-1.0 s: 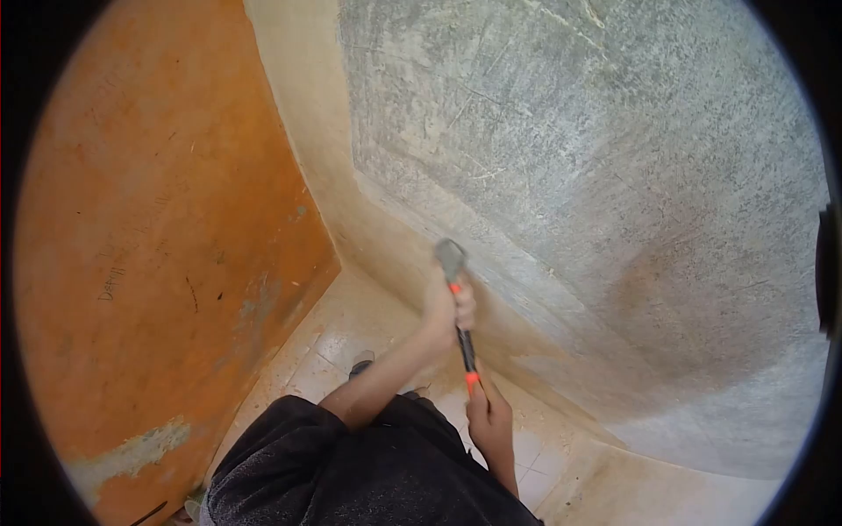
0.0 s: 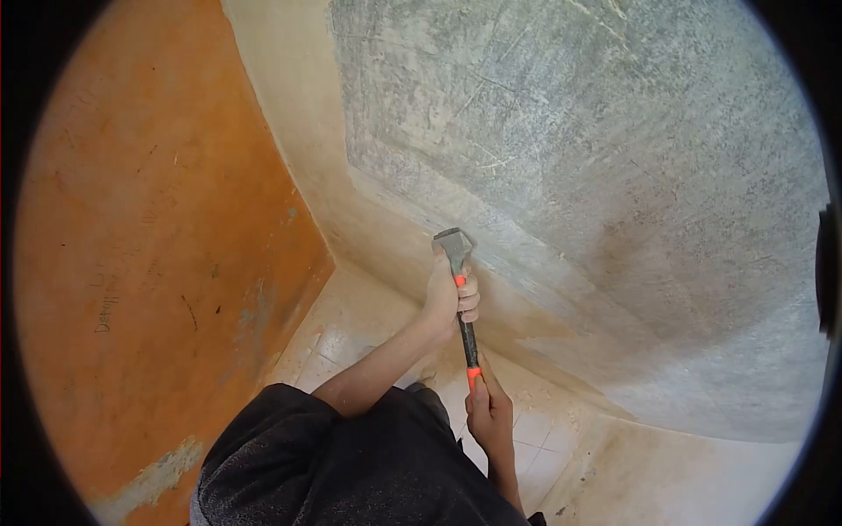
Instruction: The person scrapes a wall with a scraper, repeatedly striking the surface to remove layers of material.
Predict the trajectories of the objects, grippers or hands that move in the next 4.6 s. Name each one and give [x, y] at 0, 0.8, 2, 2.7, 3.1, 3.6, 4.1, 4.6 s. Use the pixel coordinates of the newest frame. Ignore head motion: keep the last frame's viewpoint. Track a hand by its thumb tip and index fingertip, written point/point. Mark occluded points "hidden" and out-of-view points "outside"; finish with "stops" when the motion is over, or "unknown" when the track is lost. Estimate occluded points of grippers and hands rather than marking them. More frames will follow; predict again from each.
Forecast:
black and orange long-handled scraper: [467, 325] [444, 311] [416, 291] [409, 296] [419, 301] [420, 298] [404, 290] [403, 292]
left hand: [438, 247]/[464, 277] [423, 240]/[444, 265] [394, 223]/[408, 243] [396, 224]/[408, 252] [404, 230]/[414, 253] [398, 228]/[411, 251] [374, 215]/[397, 241] [383, 220]/[399, 245]
right hand: [482, 385]/[482, 361] [460, 371]/[460, 346] [440, 353]/[445, 331] [418, 361]/[424, 337] [435, 360]/[436, 339] [437, 358]/[430, 385] [419, 348]/[411, 381] [419, 354]/[411, 388]

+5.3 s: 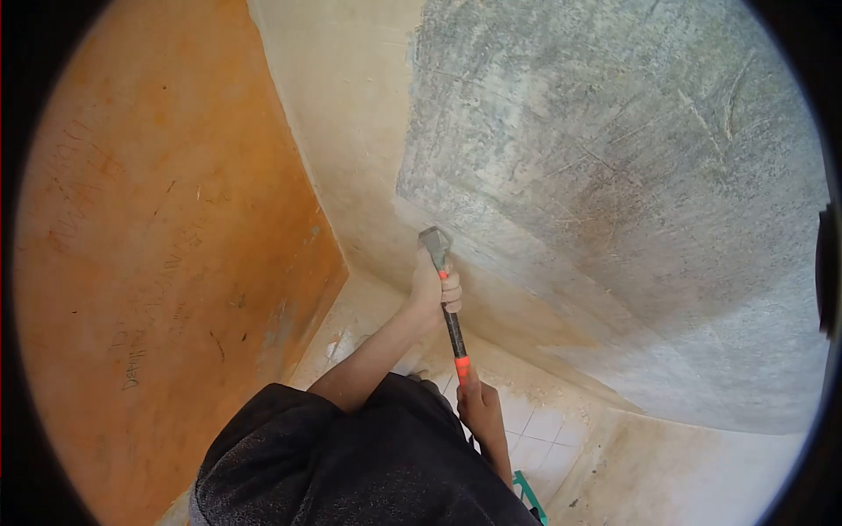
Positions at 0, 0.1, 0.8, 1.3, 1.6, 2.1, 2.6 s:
black and orange long-handled scraper: [451, 317] [462, 330] [450, 317] [453, 320] [444, 309] [440, 313] [448, 317]
left hand: [427, 245]/[448, 273] [433, 249]/[454, 278] [426, 242]/[441, 274] [433, 250]/[449, 277] [409, 237]/[430, 262] [417, 236]/[434, 268] [425, 239]/[440, 267]
right hand: [471, 376]/[462, 407] [475, 379]/[466, 411] [471, 369]/[462, 402] [474, 375]/[463, 407] [466, 367]/[460, 397] [458, 364]/[453, 398] [464, 371]/[455, 401]

